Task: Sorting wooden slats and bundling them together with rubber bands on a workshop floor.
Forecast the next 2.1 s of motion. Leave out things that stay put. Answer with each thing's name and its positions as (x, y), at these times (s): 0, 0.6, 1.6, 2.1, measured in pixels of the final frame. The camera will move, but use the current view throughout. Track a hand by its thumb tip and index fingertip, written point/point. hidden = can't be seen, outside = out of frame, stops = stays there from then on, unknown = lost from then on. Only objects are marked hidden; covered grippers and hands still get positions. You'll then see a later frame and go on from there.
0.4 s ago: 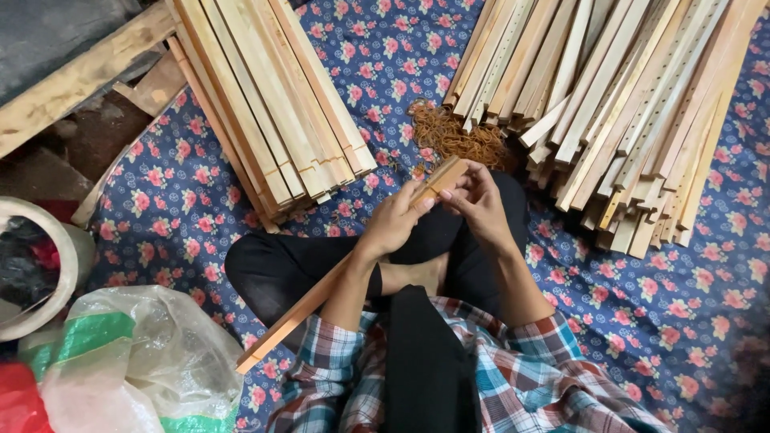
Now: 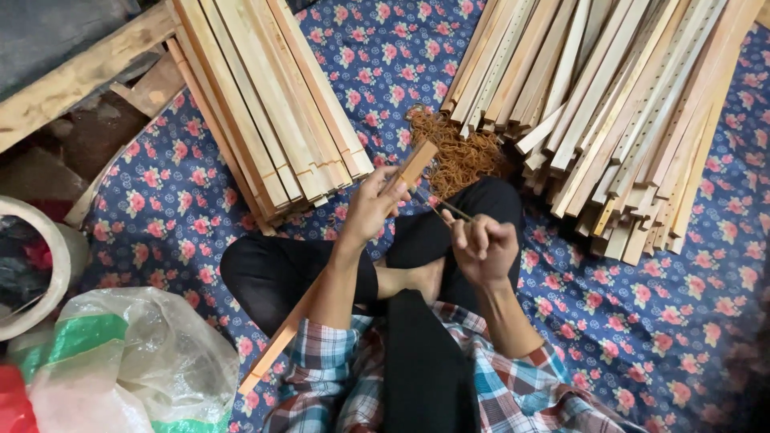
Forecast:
orange-brown wooden slat bundle: (333, 267) (291, 265) (393, 128) (389, 127)
thin rubber band: (437, 202) (427, 224) hidden hidden
left hand: (408, 184)/(405, 171) (415, 238)/(422, 221) (423, 213)/(410, 195) (419, 219)/(407, 197)
right hand: (499, 223)/(491, 250) (444, 220)/(442, 199) (407, 253)/(409, 252) (408, 258)/(403, 253)

